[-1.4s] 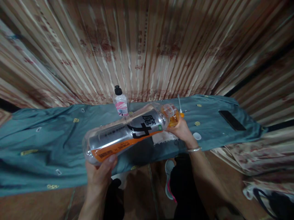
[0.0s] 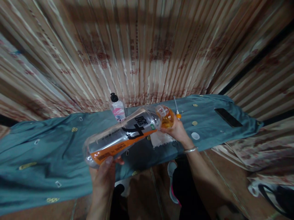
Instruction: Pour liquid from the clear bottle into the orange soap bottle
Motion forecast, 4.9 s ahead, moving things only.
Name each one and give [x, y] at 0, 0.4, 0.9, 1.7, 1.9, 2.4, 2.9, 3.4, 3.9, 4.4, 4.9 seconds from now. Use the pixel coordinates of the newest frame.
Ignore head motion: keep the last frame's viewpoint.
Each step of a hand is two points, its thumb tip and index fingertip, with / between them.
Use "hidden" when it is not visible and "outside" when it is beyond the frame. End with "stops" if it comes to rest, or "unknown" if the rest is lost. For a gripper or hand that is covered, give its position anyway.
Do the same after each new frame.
large clear bottle with silver and orange label: [124, 135] [124, 134] [123, 134] [123, 134] [123, 134] [121, 136] [119, 138] [119, 138] [119, 138] [118, 140] [117, 140]
left hand: [112, 155]/[109, 152] [111, 154]/[108, 147] [111, 153]/[108, 148] [112, 152]/[111, 149] [113, 152]/[110, 148] [109, 154]/[106, 148] [108, 156]/[102, 150] [106, 156]/[102, 150] [106, 156]/[100, 150] [105, 158]/[100, 152] [104, 158]/[99, 153]

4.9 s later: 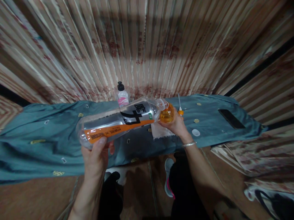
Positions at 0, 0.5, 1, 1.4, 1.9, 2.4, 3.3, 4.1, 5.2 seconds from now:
left hand: [108, 135]/[103, 133] [106, 135]/[101, 130] [109, 134]/[103, 129] [109, 137]/[104, 131] [112, 139]/[105, 129] stops

